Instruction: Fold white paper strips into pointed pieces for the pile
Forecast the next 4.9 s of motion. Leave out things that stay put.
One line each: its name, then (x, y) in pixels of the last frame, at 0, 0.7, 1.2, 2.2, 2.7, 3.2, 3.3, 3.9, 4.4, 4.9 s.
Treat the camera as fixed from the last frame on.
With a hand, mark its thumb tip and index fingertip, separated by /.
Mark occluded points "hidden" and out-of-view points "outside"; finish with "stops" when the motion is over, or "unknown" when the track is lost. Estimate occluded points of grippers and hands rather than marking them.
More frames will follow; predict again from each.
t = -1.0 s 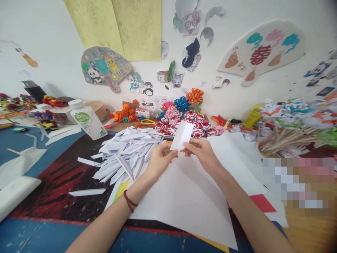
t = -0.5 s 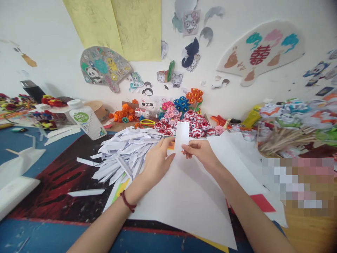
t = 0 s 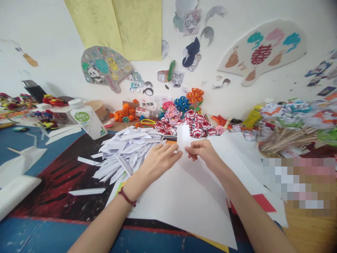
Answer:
white paper strip: (184, 138) (181, 138) (181, 135) (183, 138) (186, 136) (186, 135) (186, 135) (186, 146) (177, 157) (182, 157)
left hand: (175, 154)/(180, 153) (175, 152)/(178, 152) (176, 148)/(174, 141) (176, 146)/(176, 152) (180, 148)/(177, 156) (181, 150)/(178, 158) (179, 148)/(177, 156) (176, 148)/(175, 152) (169, 147)/(170, 145) (173, 142)/(173, 145)
right hand: (184, 147)/(190, 156) (183, 147)/(188, 155) (182, 147)/(183, 152) (180, 150)/(179, 152) (182, 148)/(181, 151) (182, 147)/(182, 151) (181, 147)/(181, 151) (180, 148)/(179, 149) (175, 152)/(175, 157) (178, 152)/(177, 156)

